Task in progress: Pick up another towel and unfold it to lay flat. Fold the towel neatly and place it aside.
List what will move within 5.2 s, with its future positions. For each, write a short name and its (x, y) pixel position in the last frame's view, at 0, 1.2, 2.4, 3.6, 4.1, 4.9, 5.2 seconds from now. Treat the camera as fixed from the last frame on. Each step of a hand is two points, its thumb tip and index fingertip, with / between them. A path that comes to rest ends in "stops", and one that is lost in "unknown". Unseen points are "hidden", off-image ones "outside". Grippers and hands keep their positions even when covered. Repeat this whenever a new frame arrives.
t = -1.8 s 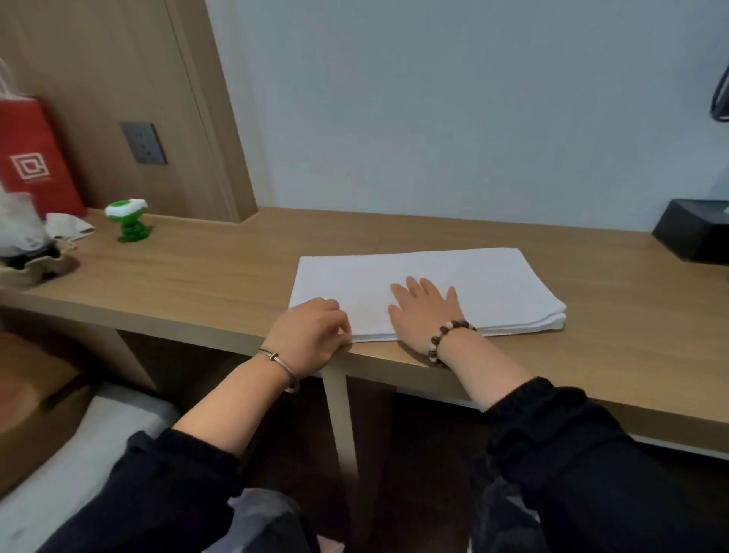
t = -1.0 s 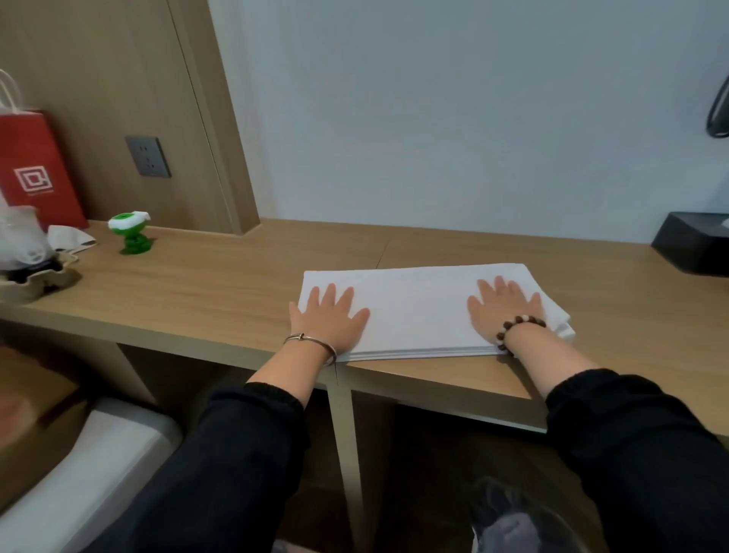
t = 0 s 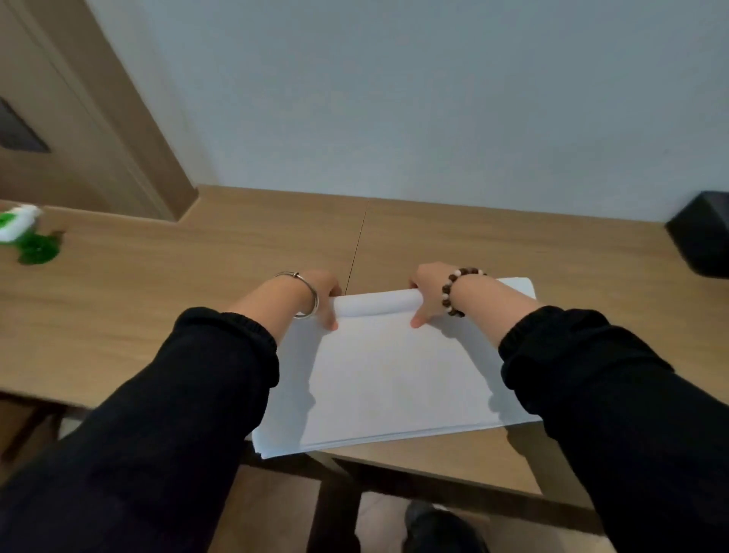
folded white towel: (387, 363) outside outside outside outside outside outside
left hand: (332, 327)/(333, 310) outside unknown
right hand: (408, 325)/(423, 300) outside outside outside outside outside outside

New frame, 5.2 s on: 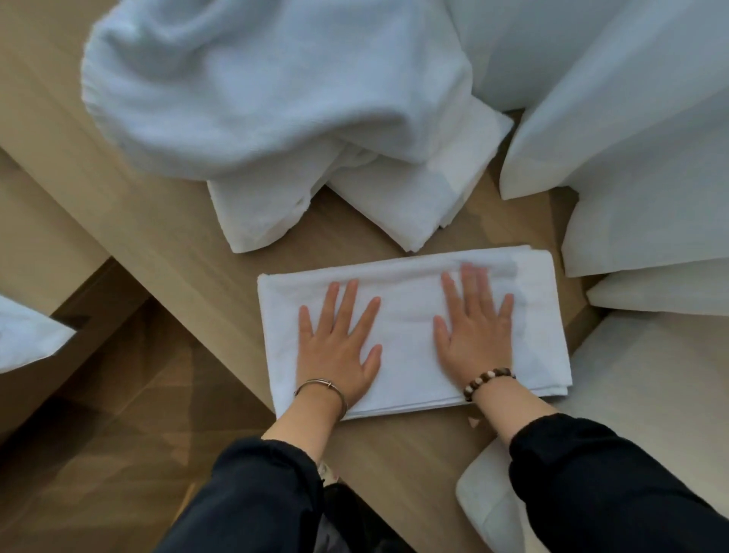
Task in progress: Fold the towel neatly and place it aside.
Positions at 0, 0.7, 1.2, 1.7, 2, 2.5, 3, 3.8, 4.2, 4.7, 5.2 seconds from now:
white towel: (285, 78) (285, 78) (285, 78) (285, 78) (285, 78) outside outside hidden hidden hidden hidden
left hand: (376, 342)/(371, 293) (339, 326)/(323, 280) (383, 329)/(377, 258) (213, 125)/outside (184, 48)/outside outside outside unknown
right hand: (438, 315)/(450, 270) (490, 301)/(509, 262) (465, 308)/(485, 247) (373, 149)/(418, 44) (257, 90)/outside (210, 83)/outside outside unknown

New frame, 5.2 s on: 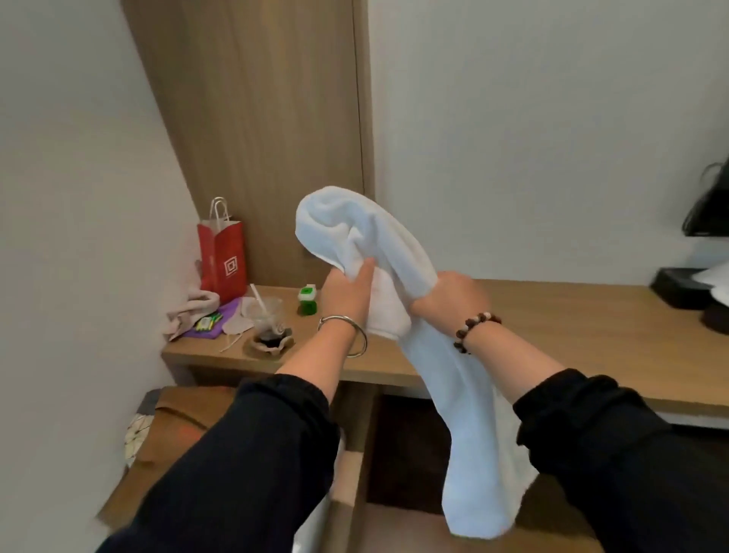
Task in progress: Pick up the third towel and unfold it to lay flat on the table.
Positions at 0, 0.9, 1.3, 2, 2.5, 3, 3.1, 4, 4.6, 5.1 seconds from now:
white towel: (433, 348) (480, 301) (497, 309) (501, 299) (507, 314) (517, 335) (515, 335) (511, 331) (500, 332) (523, 338)
left hand: (370, 255)/(365, 268) (424, 305)/(420, 293) (478, 341)/(470, 316) (482, 326)/(469, 307) (478, 337)/(471, 322) (483, 361)/(477, 346) (481, 357)/(476, 345) (511, 341)/(504, 327) (521, 349)/(510, 333) (521, 337)/(521, 316)
right hand: (415, 303)/(427, 304) (482, 308)/(480, 290) (489, 343)/(492, 319) (488, 325)/(486, 308) (512, 337)/(505, 325) (562, 359)/(539, 341) (570, 355)/(550, 338) (552, 352)/(535, 353) (572, 322)/(574, 324) (552, 356)/(554, 361)

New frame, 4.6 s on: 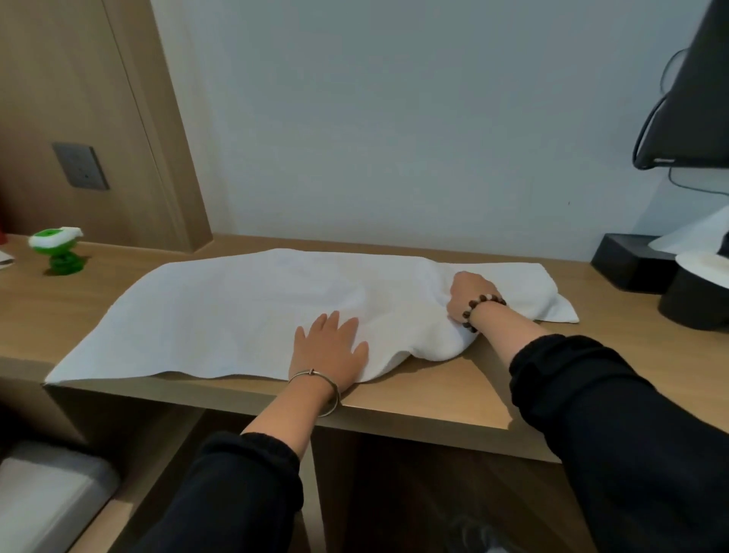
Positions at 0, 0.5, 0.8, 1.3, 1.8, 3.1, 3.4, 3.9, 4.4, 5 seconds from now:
white towel: (336, 310) (348, 315) (342, 311) (339, 312) (336, 311) (335, 309) (329, 307) (324, 305) (322, 306) (341, 314)
left hand: (360, 337)/(354, 313) (350, 314)/(349, 274) (358, 332)/(384, 318) (358, 333)/(369, 330) (359, 335)/(368, 334) (388, 344)/(379, 329) (389, 360)/(386, 330) (350, 335)/(348, 345) (349, 326)/(349, 344) (340, 328)/(348, 331)
right hand: (456, 297)/(458, 301) (397, 350)/(401, 358) (402, 338)/(389, 347) (456, 295)/(471, 298) (436, 260)/(432, 284) (383, 354)/(397, 348) (425, 352)/(415, 335) (400, 313)/(410, 263) (466, 259)/(456, 267) (435, 327)/(464, 348)

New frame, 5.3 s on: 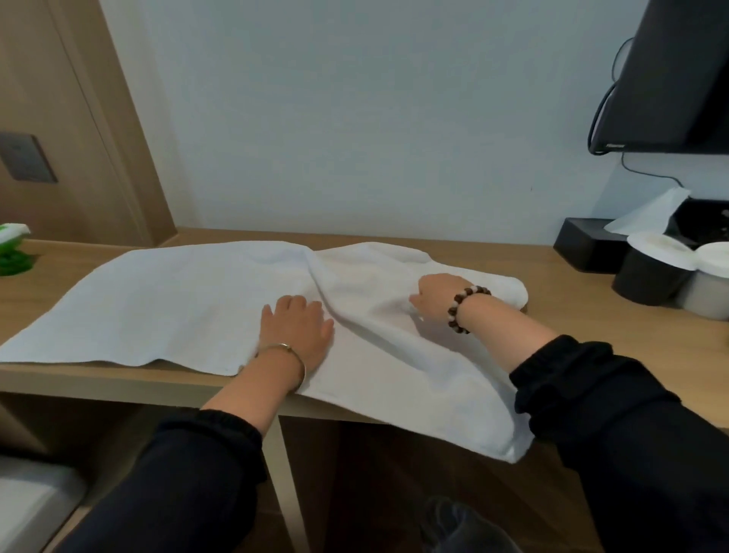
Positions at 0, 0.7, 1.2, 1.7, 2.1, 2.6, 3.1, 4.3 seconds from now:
white towel: (325, 314) (329, 314) (340, 312) (331, 320) (336, 318) (336, 318) (336, 318) (306, 332)
left hand: (327, 315)/(317, 312) (338, 324)/(329, 295) (342, 325)/(327, 297) (354, 335)/(350, 303) (219, 334)/(215, 315) (156, 316)/(148, 301) (169, 320)/(151, 301) (164, 315)/(130, 287)
right hand: (414, 290)/(429, 302) (424, 273)/(432, 250) (410, 305)/(417, 283) (398, 316)/(402, 297) (300, 311)/(304, 285) (258, 305)/(269, 309) (229, 247)/(235, 238) (216, 289)/(226, 274)

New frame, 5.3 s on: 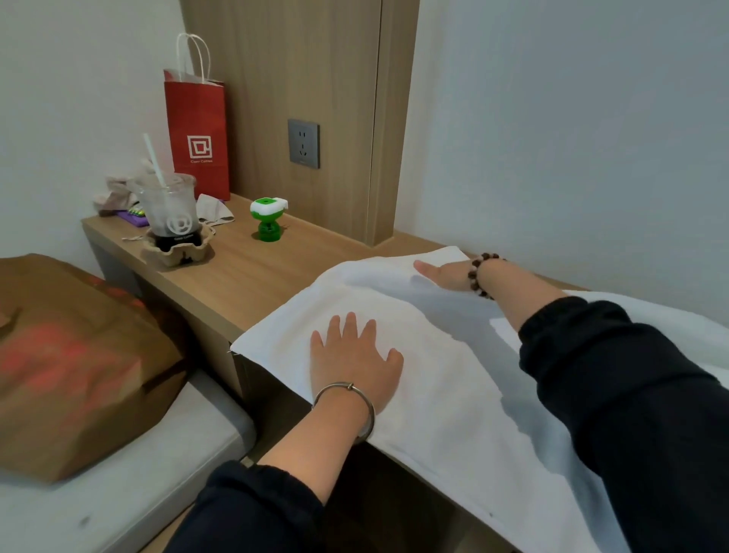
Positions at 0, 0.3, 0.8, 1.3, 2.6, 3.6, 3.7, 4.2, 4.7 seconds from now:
white towel: (513, 382) (492, 375) (532, 397) (532, 397) (542, 420) (606, 440) (606, 440) (606, 440) (570, 421)
left hand: (392, 341)/(372, 309) (392, 342)/(370, 310) (391, 342)/(371, 312) (385, 359)/(365, 342) (496, 289)/(470, 276) (655, 369)/(636, 335) (643, 367)/(631, 336) (433, 353)/(430, 327) (299, 336)/(274, 341)
right hand: (413, 259)/(438, 270) (408, 268)/(434, 268) (433, 314)/(443, 300) (460, 376)/(456, 354) (638, 376)/(649, 353) outside (726, 367)/outside (492, 380)/(501, 351) (461, 379)/(475, 347)

